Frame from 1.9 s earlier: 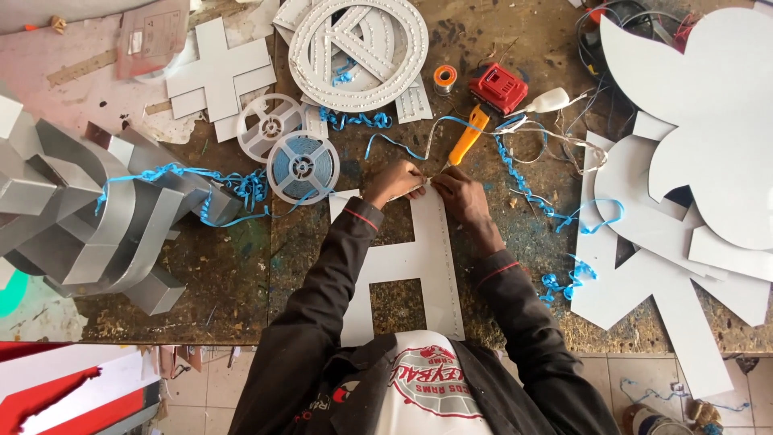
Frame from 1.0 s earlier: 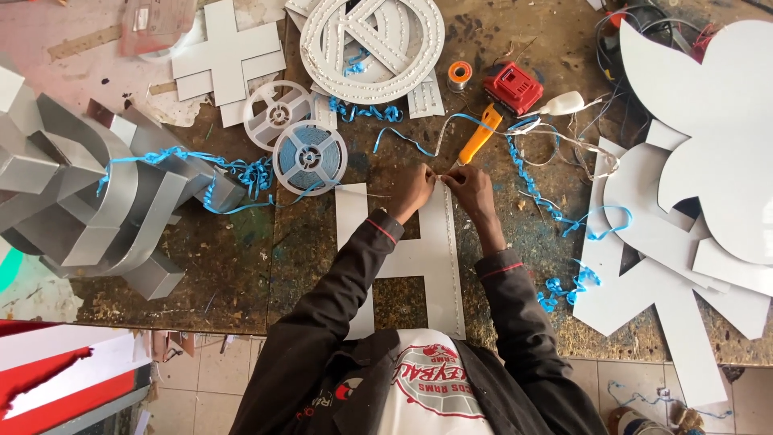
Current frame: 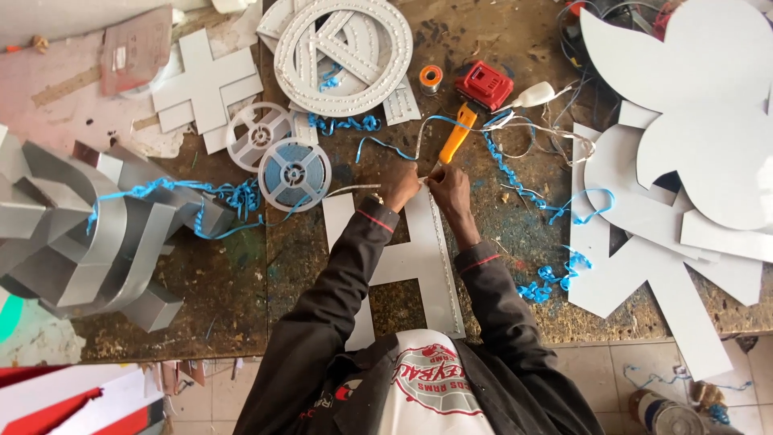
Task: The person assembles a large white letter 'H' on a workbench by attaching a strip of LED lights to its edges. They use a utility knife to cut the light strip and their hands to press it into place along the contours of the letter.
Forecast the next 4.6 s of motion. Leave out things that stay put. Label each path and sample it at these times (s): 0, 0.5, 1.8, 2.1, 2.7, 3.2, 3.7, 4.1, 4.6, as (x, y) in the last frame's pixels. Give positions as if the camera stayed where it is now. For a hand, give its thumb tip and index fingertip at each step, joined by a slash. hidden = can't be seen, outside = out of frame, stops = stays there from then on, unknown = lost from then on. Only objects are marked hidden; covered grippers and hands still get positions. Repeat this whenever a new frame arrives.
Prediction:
large white letter H: (396, 262) (396, 262) (396, 262) (396, 262) (369, 259) (351, 250) stops
white LED light strip: (424, 179) (415, 181) (412, 181) (414, 183) (432, 198) (422, 206) (421, 210) (418, 209) (416, 205)
left hand: (418, 170)/(413, 179) (405, 179)/(401, 187) (401, 179)/(395, 184) (407, 180)/(399, 192) (422, 188)/(416, 195) (420, 197)/(407, 211) (425, 195)/(414, 206) (423, 189)/(418, 199) (426, 185)/(409, 199)
right hand: (427, 181)/(429, 179) (427, 181)/(429, 179) (425, 182)/(428, 179) (427, 201)/(431, 196) (375, 299)/(395, 269) (425, 214)/(427, 213) (419, 212)/(425, 207) (413, 209)/(425, 206) (415, 205)/(423, 204)

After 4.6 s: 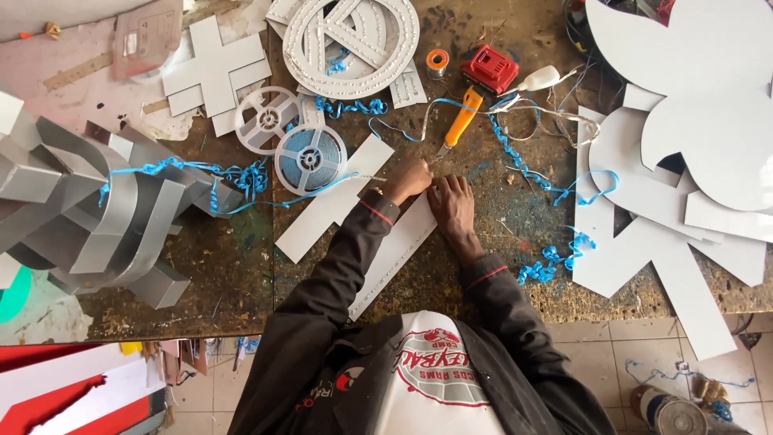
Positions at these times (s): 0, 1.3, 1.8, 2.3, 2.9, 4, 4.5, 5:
white LED light strip: (429, 188) (409, 188) (413, 188) (417, 212) (413, 212) (419, 216) stops
left hand: (438, 170)/(421, 183) (385, 193)/(384, 188) (383, 200)/(391, 182) (396, 229)/(389, 245) (377, 233)/(381, 244) (389, 239)/(387, 242) (391, 239)/(388, 245) (395, 240)/(390, 246)

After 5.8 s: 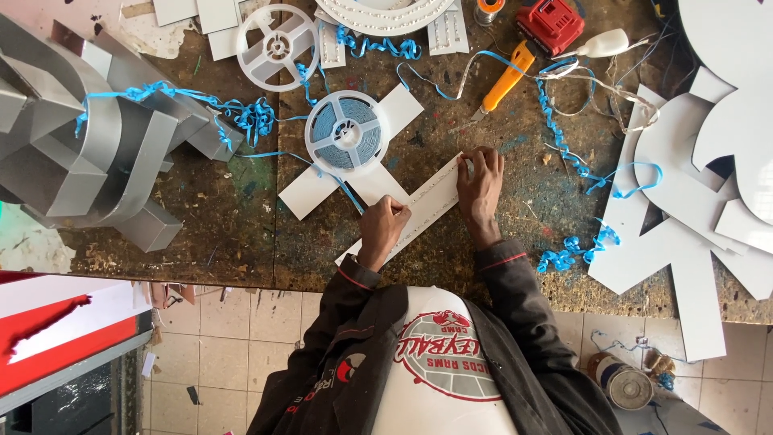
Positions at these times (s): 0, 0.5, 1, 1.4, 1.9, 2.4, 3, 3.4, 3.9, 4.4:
large white letter H: (377, 186) (377, 186) (377, 186) (377, 186) (377, 186) (404, 182) (413, 191) stops
white LED light strip: (434, 182) (433, 182) (428, 181) (411, 193) (406, 188) (410, 197) (450, 170) (452, 171) (446, 173) (445, 178)
blue peel-off backing ribbon: (285, 153) (285, 153) (285, 153) (289, 177) (255, 183) (285, 220) stops
left hand: (406, 210)/(400, 213) (403, 207)/(398, 210) (405, 210)/(391, 207) (369, 218)/(366, 224) (192, 172)/(204, 161) (189, 234)/(180, 224) (439, 193)/(434, 186) (445, 193)/(443, 190) (438, 196)/(434, 192) (432, 206)/(425, 222)
right hand: (459, 159)/(463, 160) (424, 206)/(439, 179) (432, 197)/(452, 167) (402, 257)/(401, 229) (386, 290)/(374, 279) (432, 262)/(434, 258) (421, 266)/(424, 236) (434, 257)/(433, 236) (471, 151)/(466, 132) (470, 147)/(464, 134)

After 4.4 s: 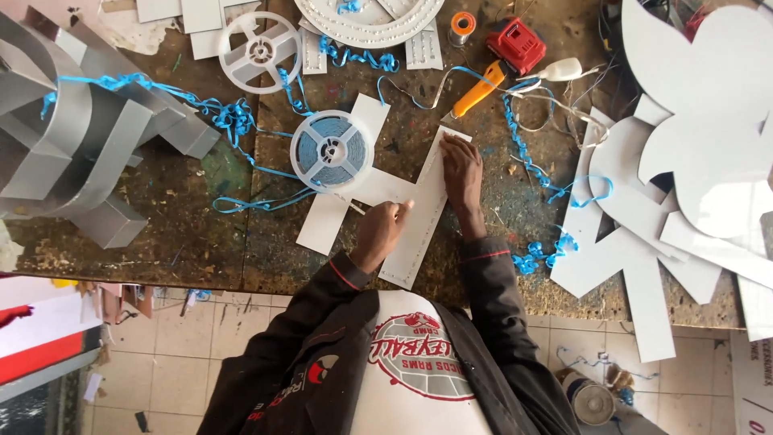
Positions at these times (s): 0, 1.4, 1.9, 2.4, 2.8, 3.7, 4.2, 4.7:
large white letter H: (386, 190) (386, 190) (386, 190) (386, 190) (386, 190) (402, 201) stops
white LED light strip: (422, 179) (422, 194) (419, 196) (418, 195) (417, 199) (429, 200) (429, 215) (395, 224)
plastic reel with blue-backed LED strip: (331, 151) (331, 151) (331, 151) (331, 151) (331, 151) (331, 151) (331, 151) (357, 165)
left hand: (408, 206)/(401, 222) (418, 217)/(415, 218) (415, 217)/(409, 216) (413, 217)/(410, 218) (410, 216)/(408, 219) (416, 211)/(415, 211) (422, 225)/(423, 221) (368, 132)/(364, 120)
right hand: (445, 152)/(439, 140) (427, 157)/(441, 141) (420, 165)/(441, 141) (417, 172)/(441, 140) (411, 188)/(441, 142) (409, 271)/(425, 234) (430, 221)/(432, 216) (432, 215)/(433, 212)

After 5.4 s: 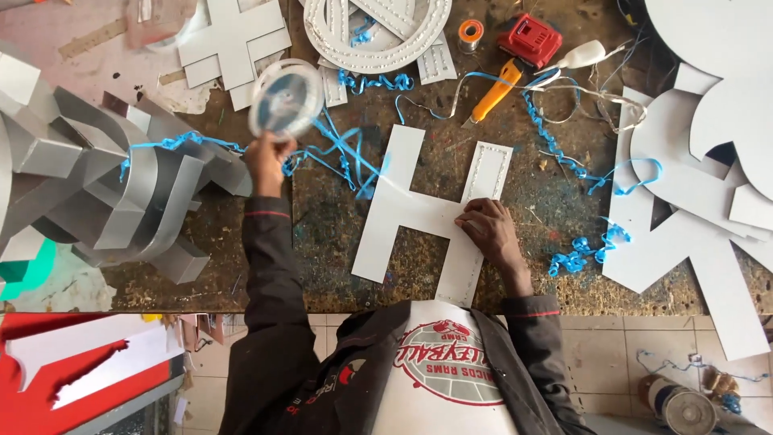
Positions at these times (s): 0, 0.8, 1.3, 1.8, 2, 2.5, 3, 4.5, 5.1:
white LED light strip: (423, 201) (421, 195) (436, 193) (436, 205) (436, 215) (444, 207) (443, 209) (424, 196) (418, 200)
plastic reel with blue-backed LED strip: (286, 100) (283, 96) (331, 98) stops
blue peel-off backing ribbon: (344, 157) (341, 150) (319, 90) (292, 153) (318, 177) (314, 165) stops
left hand: (274, 131)/(277, 135) (303, 91)/(304, 93) outside (200, 94)/(178, 78) (295, 147)/(284, 143) (440, 212)/(444, 213) (429, 221)/(424, 233) (396, 189)/(394, 185) (381, 193)/(381, 192)

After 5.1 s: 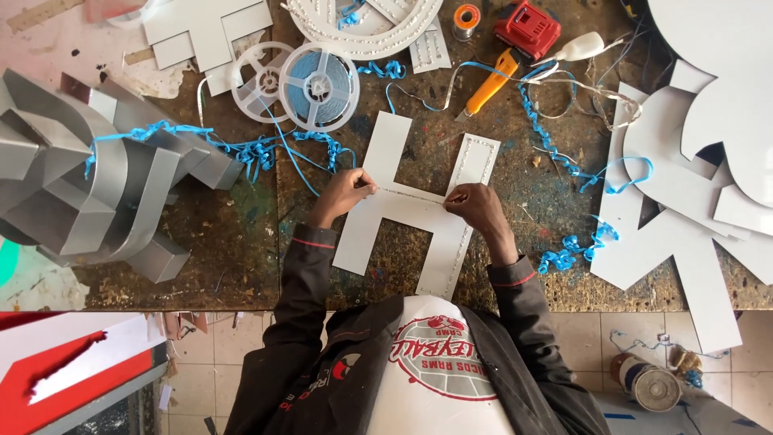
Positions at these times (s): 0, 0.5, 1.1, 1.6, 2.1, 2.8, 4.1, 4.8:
large white letter H: (412, 207) (412, 207) (412, 207) (412, 207) (412, 207) (412, 207) (413, 208) (447, 210)
white LED light strip: (411, 195) (412, 194) (415, 192) (416, 194) (417, 195) (415, 196) (409, 195) (428, 212)
left hand: (372, 188)/(373, 186) (379, 184)/(374, 185) (383, 183)/(374, 185) (384, 185)/(375, 185) (386, 182)/(375, 183) (387, 186)/(377, 184) (376, 188)/(374, 192) (406, 238)/(408, 245)
right hand: (440, 207)/(446, 202) (438, 208)/(446, 202) (444, 209)/(448, 197) (442, 209)/(449, 198) (447, 209)/(447, 197) (439, 217)/(444, 204) (412, 268)/(419, 232) (497, 225)/(481, 197)

